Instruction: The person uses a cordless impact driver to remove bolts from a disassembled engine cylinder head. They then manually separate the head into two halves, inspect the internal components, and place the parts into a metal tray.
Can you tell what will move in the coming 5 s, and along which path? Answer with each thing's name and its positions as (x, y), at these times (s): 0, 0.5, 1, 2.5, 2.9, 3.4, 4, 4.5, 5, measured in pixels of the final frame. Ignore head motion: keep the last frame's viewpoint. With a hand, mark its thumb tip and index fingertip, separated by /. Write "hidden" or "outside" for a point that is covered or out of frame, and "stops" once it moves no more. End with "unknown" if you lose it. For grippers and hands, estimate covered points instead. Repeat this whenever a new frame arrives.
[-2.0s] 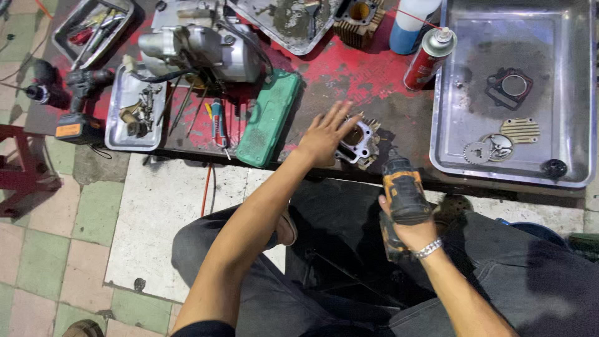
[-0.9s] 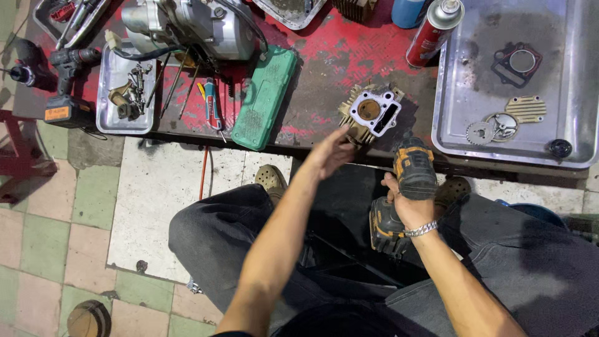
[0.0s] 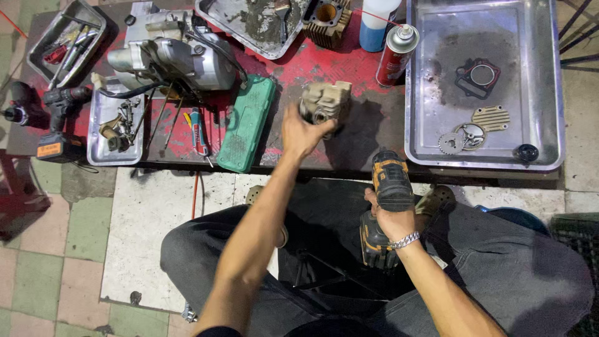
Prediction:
finned engine cylinder head: (325, 104) (329, 122) (327, 131) (314, 146) stops
black and orange impact driver: (390, 187) (377, 197) (381, 184) (392, 139) (392, 139) (392, 139) (389, 129) (398, 136) (398, 136)
green plastic socket case: (246, 124) (246, 124) (246, 124) (258, 155) (266, 151) (262, 151) (256, 146) (263, 148) (248, 152)
left hand: (331, 125)/(301, 106) (335, 155)/(331, 121) (333, 152)/(337, 124) (277, 165)/(270, 169) (247, 141)/(256, 132) (252, 156)/(266, 145) (261, 162)/(262, 135) (258, 155)/(269, 143) (259, 191)/(263, 176)
right hand: (365, 192)/(370, 197) (355, 201)/(365, 209) (359, 189)/(365, 186) (296, 200)/(319, 171) (308, 169)/(317, 164) (300, 172)/(319, 161) (383, 161)/(409, 144) (330, 214)/(332, 206) (306, 223)/(309, 217)

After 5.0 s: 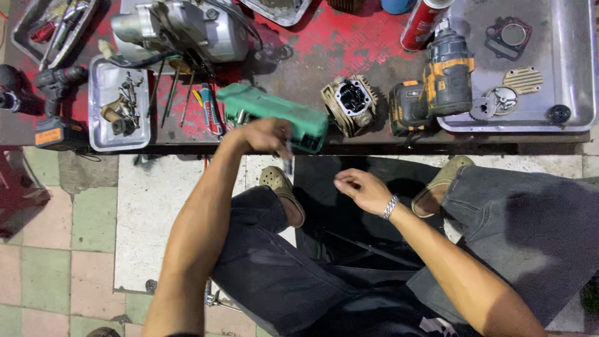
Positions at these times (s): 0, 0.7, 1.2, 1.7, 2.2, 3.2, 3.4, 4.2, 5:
finned engine cylinder head: (350, 103) (352, 102) (351, 103) (347, 96) (347, 96) (350, 88) (349, 96) (348, 93) (347, 82)
black and orange impact driver: (443, 84) (443, 84) (443, 84) (443, 84) (440, 144) (416, 161) (413, 153) (404, 160) (405, 159)
deep steel socket: (288, 161) (372, 126) (370, 123) (350, 149) (346, 110) (370, 121) (370, 120) (367, 121) (368, 126)
left hand: (287, 157)/(288, 141) (348, 112)/(336, 115) (347, 111)/(335, 116) (353, 131)/(351, 143) (354, 112)/(351, 106) (343, 101)/(323, 104) (338, 100)/(313, 99) (340, 103)/(325, 103) (354, 133)/(362, 106)
right hand: (338, 185)/(338, 180) (371, 127)/(378, 136) (375, 123)/(372, 140) (401, 122)/(433, 101) (410, 156)/(413, 156) (399, 175)/(399, 165) (393, 163)/(396, 153) (383, 169)/(389, 169) (384, 169)/(391, 161)

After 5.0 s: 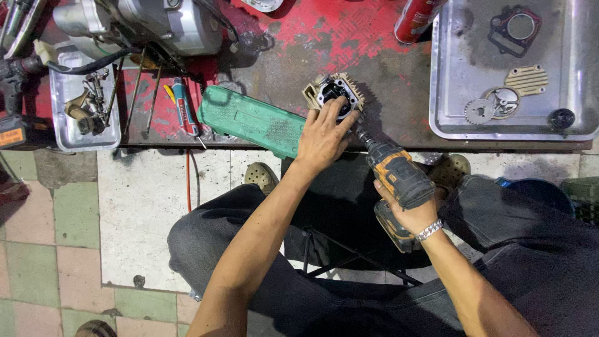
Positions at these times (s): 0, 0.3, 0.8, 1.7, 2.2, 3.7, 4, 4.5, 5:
black and orange impact driver: (399, 180) (406, 181) (429, 172) (431, 169) (429, 166) (420, 160) (419, 159) (420, 160) (423, 157)
deep steel socket: (360, 133) (363, 135) (383, 117) (386, 115) (410, 108) (397, 107) (394, 104) stops
round dark valve cap: hidden hidden (319, 104) (300, 124) (360, 108) outside stops
left hand: (344, 140)/(355, 111) (346, 135)/(355, 113) (322, 120)/(319, 97) (299, 137)/(291, 116) (352, 124)/(339, 104) (237, 4)/(246, 9) outside/(249, 1) outside/(254, 4) outside
right hand: (375, 185)/(383, 175) (379, 184)/(385, 177) (395, 176)/(401, 178) (396, 173)/(401, 174) (393, 165)/(399, 163) (390, 164)/(392, 164) (389, 163)/(392, 167) (388, 164)/(390, 169) (390, 160)/(394, 161)

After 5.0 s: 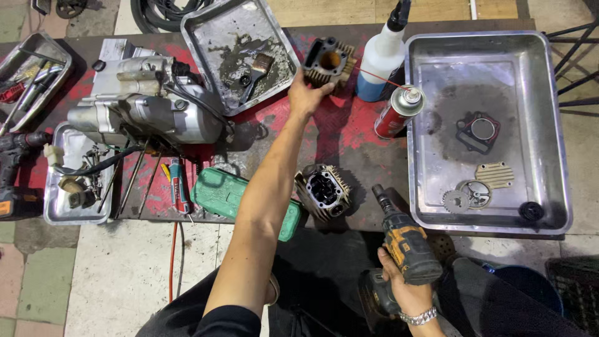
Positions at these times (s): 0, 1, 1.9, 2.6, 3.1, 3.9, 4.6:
finned engine cylinder head: (323, 191) (323, 191) (337, 203) (337, 199) (339, 194) (334, 194) (338, 197)
black and orange impact driver: (408, 253) (409, 259) (415, 262) (406, 257) (411, 257) (406, 259) (433, 251)
deep steel socket: (381, 197) (383, 201) (370, 213) (357, 215) (360, 209) (359, 213) (407, 188)
finned cylinder block with rusty bore: (328, 62) (354, 105) stops
left hand: (333, 84)/(311, 67) (267, 141)/(248, 156) (310, 206)/(346, 168) (311, 210)/(349, 170) (313, 208)/(353, 168) (338, 219)/(359, 199) (300, 152)/(298, 159)
right hand: (380, 252)/(383, 252) (380, 258)/(385, 257) (384, 268)/(388, 263) (390, 269)/(392, 249) (380, 270)/(382, 265) (378, 268)/(381, 262) (400, 250)/(409, 239)

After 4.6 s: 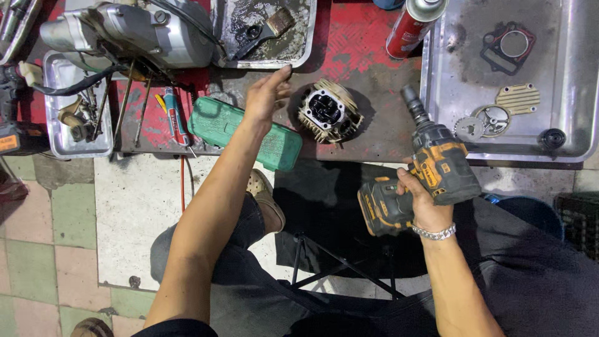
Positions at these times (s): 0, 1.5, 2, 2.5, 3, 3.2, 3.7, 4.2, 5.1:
finned engine cylinder head: (328, 112) (328, 112) (328, 112) (328, 112) (328, 112) (328, 112) (328, 112) (328, 112) (329, 128)
black and orange impact driver: (438, 171) (438, 163) (439, 162) (430, 158) (425, 157) (379, 215) (166, 221) (158, 206) (165, 206)
deep steel socket: (413, 102) (438, 69) (440, 68) (436, 62) (434, 70) (325, 142) (66, 255) hidden hidden
round dark valve cap: hidden (302, 102) (307, 96) (261, 56) stops
left hand: (287, 72)/(287, 80) (279, 79)/(279, 83) (307, 107)/(306, 86) (276, 61)/(250, 28) (293, 160)/(286, 136) (282, 256)/(283, 214) (149, 254)/(127, 221) (164, 219)/(139, 213) (163, 216)/(130, 210)
right hand: (401, 173)/(412, 161) (400, 144)/(405, 136) (400, 145)/(406, 136) (397, 140)/(403, 131) (382, 154)/(394, 154) (350, 216)/(350, 206) (208, 227)/(194, 192) (317, 200)/(324, 184) (319, 156)/(355, 109)

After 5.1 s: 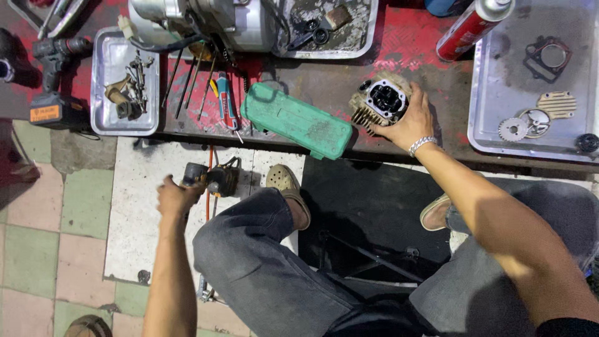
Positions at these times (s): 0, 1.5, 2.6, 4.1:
finned engine cylinder head: (382, 103) (397, 132) (397, 116) (391, 116)
black and orange impact driver: (201, 178) (208, 157) stops
left hand: (202, 186)/(168, 178) (392, 158)/(365, 96) (373, 111)/(371, 104) (366, 116)/(368, 108)
right hand: (372, 128)/(414, 82) (413, 161)/(413, 112) (395, 143)/(412, 84) (391, 147)/(411, 84)

